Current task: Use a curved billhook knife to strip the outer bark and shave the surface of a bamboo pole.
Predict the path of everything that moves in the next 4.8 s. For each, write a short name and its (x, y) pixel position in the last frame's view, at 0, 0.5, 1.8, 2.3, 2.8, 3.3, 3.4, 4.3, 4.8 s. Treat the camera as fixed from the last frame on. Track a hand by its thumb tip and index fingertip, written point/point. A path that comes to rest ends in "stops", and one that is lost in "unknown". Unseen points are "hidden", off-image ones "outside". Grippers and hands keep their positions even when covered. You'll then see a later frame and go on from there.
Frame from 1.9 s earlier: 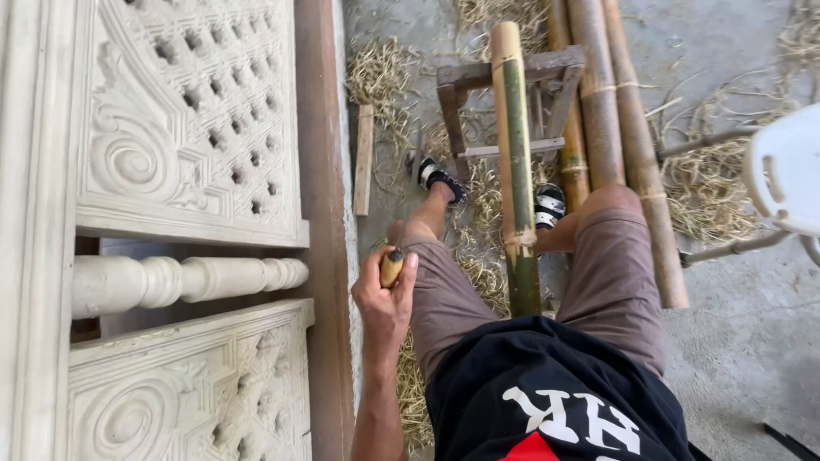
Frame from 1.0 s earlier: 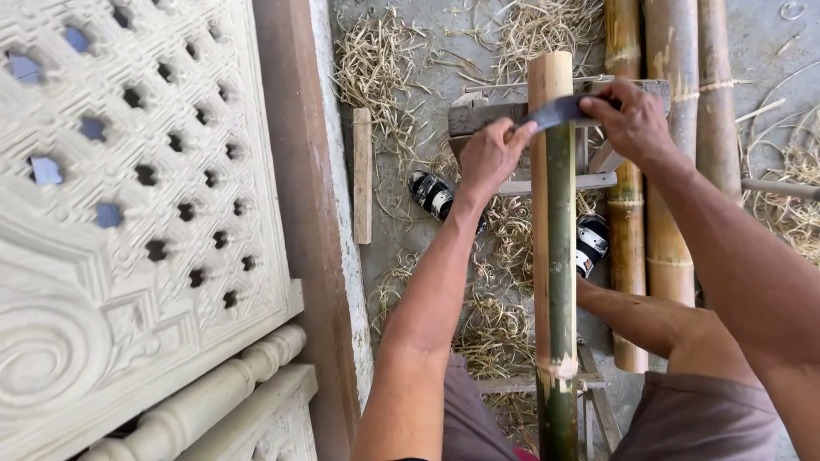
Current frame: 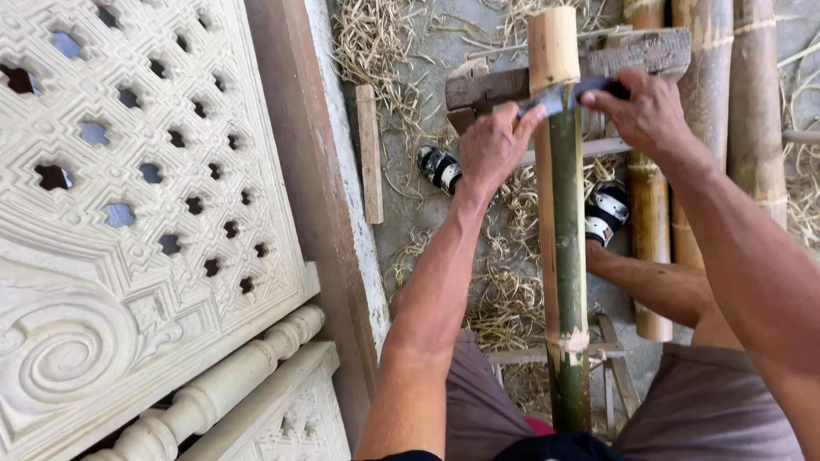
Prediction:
curved billhook knife with wooden handle: (561, 97) (554, 251) (561, 307) (537, 57) (556, 169) (556, 263) (551, 199) (540, 91) (546, 314)
left hand: (540, 115)/(520, 136) (534, 262)/(516, 271) (538, 309)/(519, 313) (514, 81)/(494, 100) (527, 187)/(508, 198) (528, 271)/(514, 275) (522, 215)/(507, 223) (512, 119)/(496, 135) (517, 313)/(503, 313)
right hand: (591, 101)/(607, 102) (584, 268)/(596, 250) (592, 311)/(612, 312) (566, 66)/(582, 52) (579, 176)/(611, 183) (582, 282)/(596, 266) (579, 213)/(591, 205) (571, 108)/(591, 96) (574, 323)/(588, 320)

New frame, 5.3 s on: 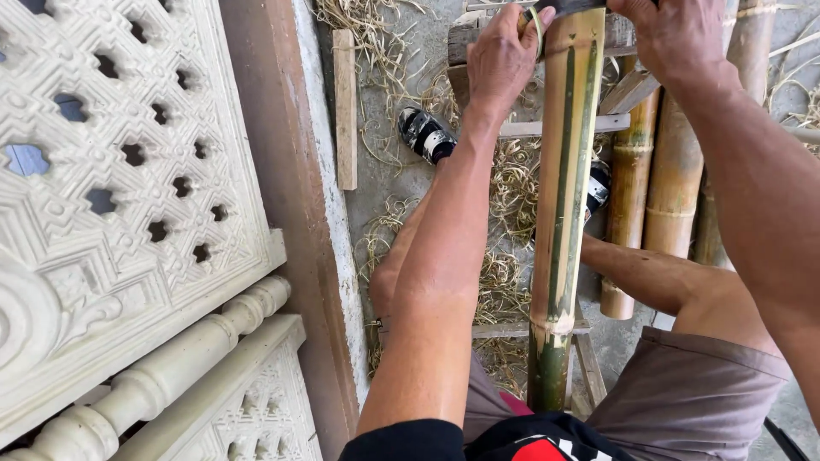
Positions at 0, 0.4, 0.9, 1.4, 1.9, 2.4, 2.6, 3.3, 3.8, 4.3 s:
curved billhook knife with wooden handle: (571, 4) (583, 102) (570, 272) (565, 1) (584, 117) (570, 253) (574, 78) (575, 114) (567, 286) (562, 36)
left hand: (550, 16)/(528, 29) (553, 123)/(530, 132) (539, 276)/(524, 275) (550, 17)/(533, 20) (548, 146)/(529, 147) (542, 256)/(526, 256) (545, 103)/(530, 113) (539, 141)/(525, 144) (537, 295)/(522, 285) (541, 55)/(525, 62)
right hand: (617, 0)/outside (616, 109)/(651, 112) (598, 289)/(617, 297) outside (613, 125)/(645, 131) (596, 289)/(612, 270) (611, 83)/(637, 77) (611, 115)/(639, 119) (594, 308)/(619, 316) (612, 33)/(633, 35)

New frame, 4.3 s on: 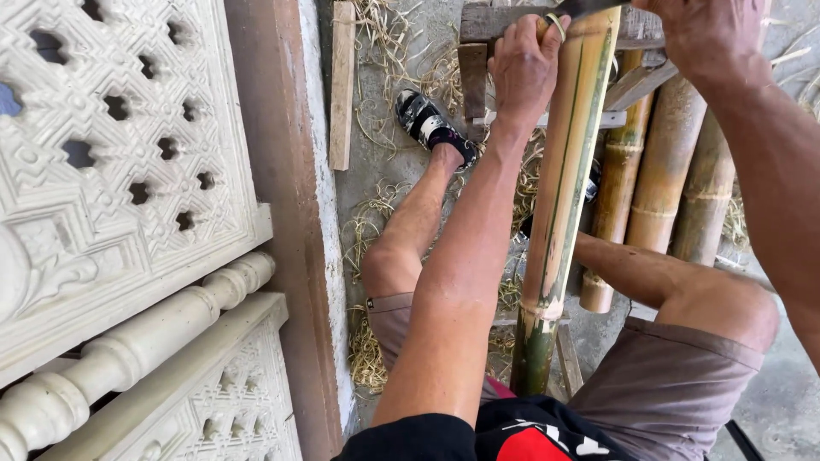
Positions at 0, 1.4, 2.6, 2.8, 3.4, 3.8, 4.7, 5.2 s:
curved billhook knife with wooden handle: (589, 5) (582, 20) (590, 138) (583, 179) (587, 215) (574, 310) (582, 295) (565, 280)
left hand: (566, 23)/(547, 33) (556, 41)/(541, 45) (550, 161)/(537, 165) (544, 195)/(538, 188) (551, 232)/(536, 229) (541, 318)/(524, 312) (549, 311)/(529, 311) (525, 304)/(506, 295)
right hand: (643, 3)/(661, 8) (635, 15)/(648, 20) (630, 151)/(652, 164) (623, 193)/(647, 205) (609, 254)/(628, 247) (604, 325)/(626, 334) (605, 307)/(619, 299) (591, 303)/(605, 288)

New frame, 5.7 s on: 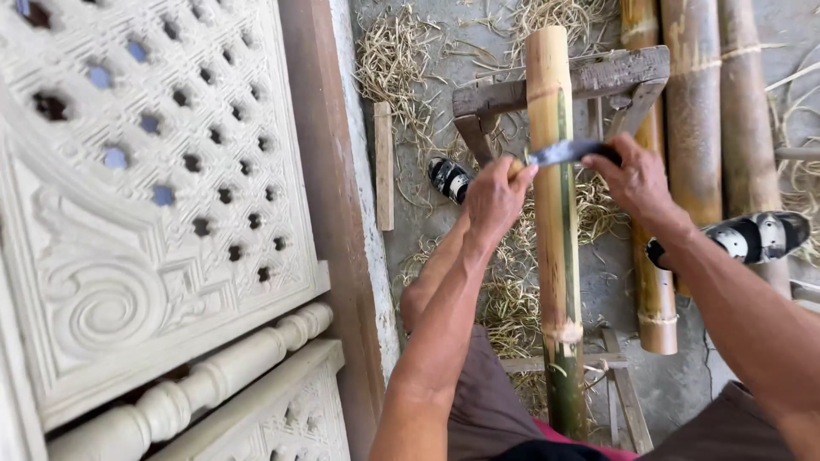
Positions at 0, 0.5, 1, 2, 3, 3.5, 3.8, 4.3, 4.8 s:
curved billhook knife with wooden handle: (562, 151) (563, 53) (577, 139) (549, 65) (587, 291) (574, 317) (577, 341) (448, 200) (489, 160)
left hand: (534, 169)/(517, 183) (534, 68)/(514, 76) (548, 160)/(529, 163) (523, 89)/(508, 96) (557, 304)/(542, 292) (544, 335)/(529, 332) (547, 357)/(531, 359) (435, 282)/(445, 289) (464, 242)/(470, 247)
right hand: (588, 155)/(597, 151) (581, 70)/(604, 68) (604, 140)/(624, 147) (581, 67)/(587, 67) (620, 309)/(635, 311) (604, 334)/(620, 339) (617, 343)/(631, 343) (547, 314)/(581, 293) (543, 313)/(583, 309)

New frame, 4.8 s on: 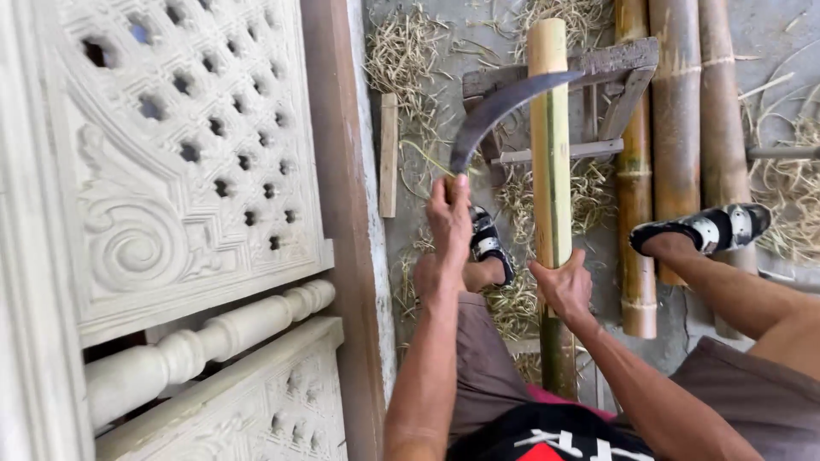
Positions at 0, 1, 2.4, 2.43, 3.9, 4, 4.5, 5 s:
curved billhook knife with wooden handle: (489, 110) (552, 47) (575, 272) (574, 280) (571, 258) (571, 293) (556, 44) (563, 99)
left hand: (463, 187)/(468, 197) (527, 65)/(512, 80) (546, 277)/(530, 264) (547, 279)/(531, 268) (549, 266)/(532, 258) (549, 296)/(533, 291) (529, 63)/(514, 74) (537, 112)/(522, 108)
right hand: (534, 271)/(571, 270) (576, 47)/(588, 42) (599, 273)/(620, 278) (597, 281)/(620, 288) (594, 265)/(612, 274) (593, 313)/(607, 318) (579, 52)/(591, 54) (582, 108)/(599, 111)

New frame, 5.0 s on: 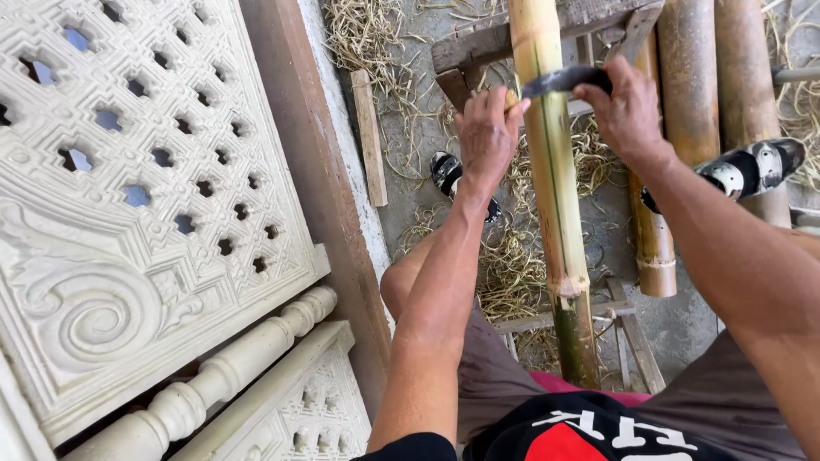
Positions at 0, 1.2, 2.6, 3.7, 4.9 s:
curved billhook knife with wooden handle: (556, 81) (523, 41) (537, 128) (557, 172) (530, 87)
left hand: (527, 102)/(509, 98) (497, 65)/(485, 77) (513, 147)/(500, 143) (532, 191)/(515, 184) (504, 109)/(492, 109)
right hand: (579, 87)/(599, 88) (554, 38)/(570, 33) (569, 131)/(581, 130) (589, 172)/(611, 176) (559, 88)/(580, 84)

